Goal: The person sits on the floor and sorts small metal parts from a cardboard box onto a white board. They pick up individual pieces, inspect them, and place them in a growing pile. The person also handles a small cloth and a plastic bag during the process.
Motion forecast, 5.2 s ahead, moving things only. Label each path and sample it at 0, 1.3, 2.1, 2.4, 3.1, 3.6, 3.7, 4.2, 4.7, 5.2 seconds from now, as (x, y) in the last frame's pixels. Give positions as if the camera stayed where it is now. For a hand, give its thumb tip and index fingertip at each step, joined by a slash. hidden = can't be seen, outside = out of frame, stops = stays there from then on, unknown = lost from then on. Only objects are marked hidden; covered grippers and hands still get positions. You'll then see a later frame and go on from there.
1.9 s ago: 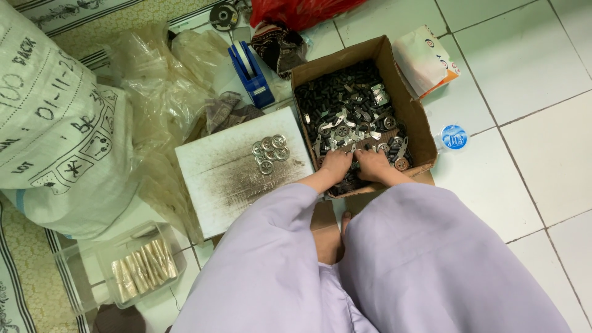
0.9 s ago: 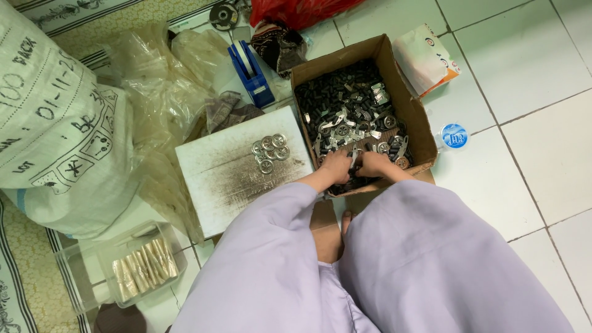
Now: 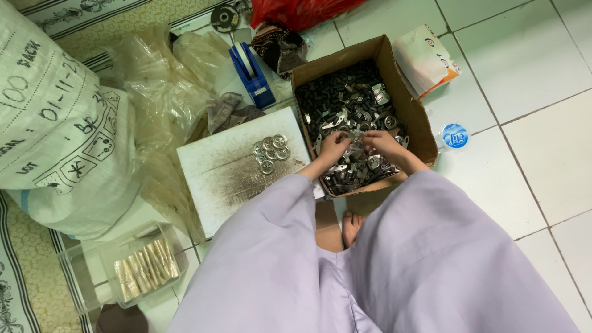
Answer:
round silver metal disc: hidden (342, 131) (316, 124) (283, 133) (278, 145) (284, 142) (284, 142) (280, 146) stops
left hand: (352, 141)/(350, 137) (337, 140)/(336, 129) (316, 122)/(313, 112) (270, 130)/(271, 126) (271, 163)/(268, 146) (276, 153)/(274, 139) (285, 144)/(283, 129) (341, 136)/(345, 120) (343, 143)/(345, 137) (344, 154)/(345, 138)
right hand: (358, 139)/(359, 140) (349, 143)/(350, 139) (322, 125)/(323, 119) (292, 132)/(292, 124) (282, 157)/(283, 148) (286, 145)/(283, 139) (293, 133)/(291, 126) (349, 133)/(350, 115) (353, 157)/(347, 139) (353, 152)/(350, 144)

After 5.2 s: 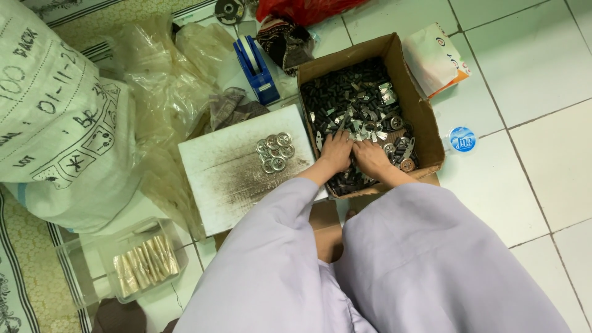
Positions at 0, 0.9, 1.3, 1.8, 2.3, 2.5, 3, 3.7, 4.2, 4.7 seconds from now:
round silver metal disc: hidden (311, 129) (295, 148) (299, 144) hidden hidden hidden (284, 164) stops
left hand: (349, 158)/(350, 142) (305, 129)/(308, 122) (280, 152)/(274, 134) (289, 159)/(278, 132) (283, 154)/(279, 134) (282, 153)/(279, 134) (334, 123)/(333, 103) (350, 193)/(351, 166) (351, 189)/(351, 173) (343, 148)/(335, 139)
right hand: (358, 156)/(355, 148) (319, 132)/(318, 120) (305, 150)/(300, 139) (301, 149)/(296, 141) (301, 151)/(290, 131) (298, 151)/(291, 134) (345, 119)/(354, 99) (360, 184)/(359, 159) (358, 187)/(358, 173) (376, 159)/(381, 147)

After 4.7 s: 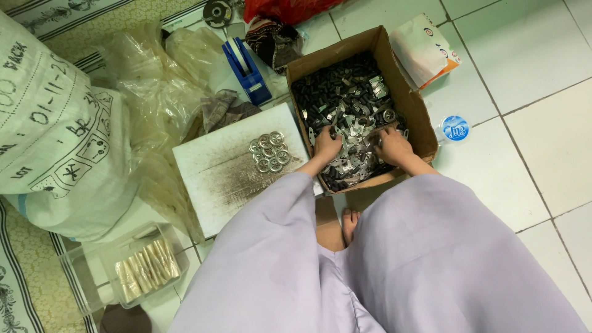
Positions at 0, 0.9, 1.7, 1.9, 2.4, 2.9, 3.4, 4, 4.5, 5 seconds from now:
round silver metal disc: hidden (356, 134) (354, 133) (355, 132) (360, 126) (352, 130) (302, 126) (274, 130) (258, 139) (257, 135)
left hand: (342, 137)/(333, 129) (354, 137)/(352, 133) (352, 129)/(347, 138) (350, 124)/(342, 123) (352, 135)/(354, 123) (352, 132)/(350, 128) (298, 128)/(297, 126) (269, 150)/(260, 133) (254, 146)/(247, 132) (201, 161)/(185, 145)
right hand: (375, 147)/(380, 135) (355, 137)/(357, 133) (357, 131)/(359, 130) (359, 129)/(359, 130) (369, 124)/(368, 124) (354, 129)/(356, 129) (308, 126)/(305, 121) (282, 141)/(277, 128) (265, 139)/(264, 134) (223, 160)/(214, 149)

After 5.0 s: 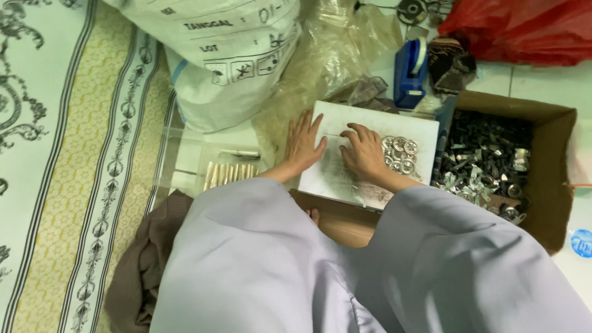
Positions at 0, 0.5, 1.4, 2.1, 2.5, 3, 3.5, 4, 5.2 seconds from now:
clear plastic bag: hidden hidden (288, 137) (299, 131) (356, 112) (357, 114) (374, 121) (380, 141) (305, 113)
left hand: (325, 137)/(322, 114) (295, 159)/(284, 145) (293, 172)/(294, 144) (307, 133)/(296, 112) (370, 154)/(352, 100) (358, 123)/(358, 92) (395, 152)/(389, 105) (393, 138)/(395, 123) (313, 93)/(311, 87)
right hand: (342, 147)/(342, 134) (294, 154)/(290, 138) (294, 141)/(291, 129) (295, 102)/(290, 98) (375, 79)/(357, 79) (400, 112)/(380, 113) (389, 129)/(383, 136) (396, 129)/(398, 140) (440, 125)/(439, 118)

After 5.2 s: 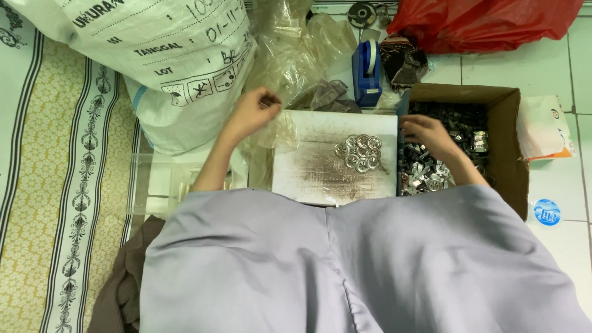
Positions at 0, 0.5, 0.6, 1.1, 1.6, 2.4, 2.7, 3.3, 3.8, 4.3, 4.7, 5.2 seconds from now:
clear plastic bag: (276, 128) (315, 125) (313, 126) (317, 125) (318, 125) (283, 98) (264, 92) (305, 134) stops
round silver metal disc: (374, 153) hidden hidden hidden hidden (367, 148) (374, 148) (365, 139) (364, 142) (358, 136) (355, 136) (350, 137)
round silver metal disc: (372, 161) (372, 161) (372, 161) (372, 161) (372, 161) (374, 157) (375, 156) (376, 144) (369, 143) (363, 140) (362, 137) (364, 135)
round silver metal disc: (374, 142) (371, 138) (375, 141) (363, 136) (352, 133) hidden hidden (286, 141) (286, 142) (287, 140) stops
left hand: (280, 108)/(278, 102) (350, 137)/(348, 133) (349, 138)/(347, 134) (351, 138)/(348, 134) (349, 136)/(348, 132) (265, 85)/(263, 84) (252, 76)/(250, 77) (354, 144)/(352, 139) (357, 148)/(354, 144) (355, 143)/(353, 140) (353, 146)/(351, 119) (348, 142)/(351, 140)
right hand: (404, 123)/(403, 116) (373, 151)/(370, 133) (373, 152)/(375, 137) (361, 131)/(363, 130) (358, 132)/(361, 127) (373, 159)/(369, 139) (373, 159)/(375, 144) (376, 142)/(378, 139) (365, 138)/(368, 141) (359, 136)/(361, 131) (357, 145)/(359, 133) (365, 141)/(359, 131)

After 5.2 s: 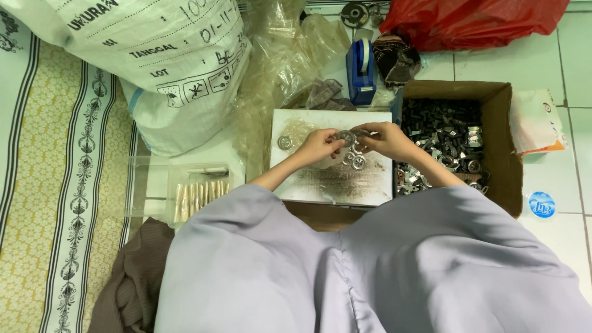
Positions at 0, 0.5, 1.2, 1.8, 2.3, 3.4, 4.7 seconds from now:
clear plastic bag: (300, 136) (298, 135) (268, 97) (295, 129) (295, 129) (331, 137) (304, 135)
round silver metal disc: (345, 138) (332, 137) (308, 130) (286, 124) (288, 125) hidden hidden
round silver metal disc: (358, 135) (357, 133) (370, 118) (347, 132) hidden hidden hidden
round silver metal disc: (358, 162) (358, 162) (358, 162) (358, 162) (358, 162) (363, 153) (358, 135)
left hand: (343, 142)/(346, 140) (342, 143)/(345, 136) (258, 78)/(259, 75) (339, 126)/(340, 121) (329, 120)/(331, 118) (330, 128)/(331, 125) (343, 135)/(344, 130)
right hand: (360, 140)/(354, 131) (351, 141)/(354, 141) (368, 122)/(367, 122) (349, 133)/(344, 120) (353, 123)/(350, 104) (362, 156)/(366, 142) (361, 133)/(360, 124)

